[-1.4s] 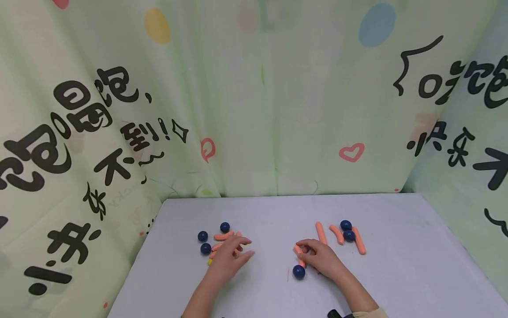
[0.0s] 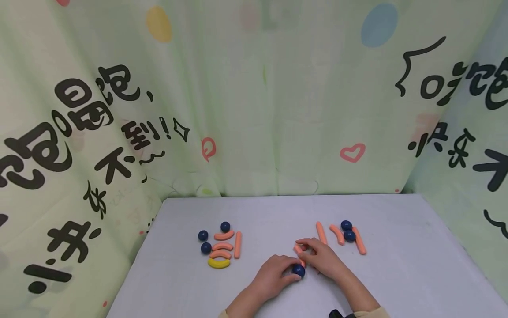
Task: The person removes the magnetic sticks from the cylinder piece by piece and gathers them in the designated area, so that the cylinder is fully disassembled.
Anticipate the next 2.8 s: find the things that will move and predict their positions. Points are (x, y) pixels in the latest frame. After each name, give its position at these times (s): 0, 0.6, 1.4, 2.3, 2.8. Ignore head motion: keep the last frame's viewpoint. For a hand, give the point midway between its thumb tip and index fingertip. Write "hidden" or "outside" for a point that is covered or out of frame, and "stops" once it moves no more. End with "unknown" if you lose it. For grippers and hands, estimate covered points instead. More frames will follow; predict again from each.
curved pink magnetic stick: (300, 254) (302, 256) (306, 261) (328, 251) (334, 253)
right hand: (303, 245) (304, 252) (307, 260) (328, 250) (334, 250)

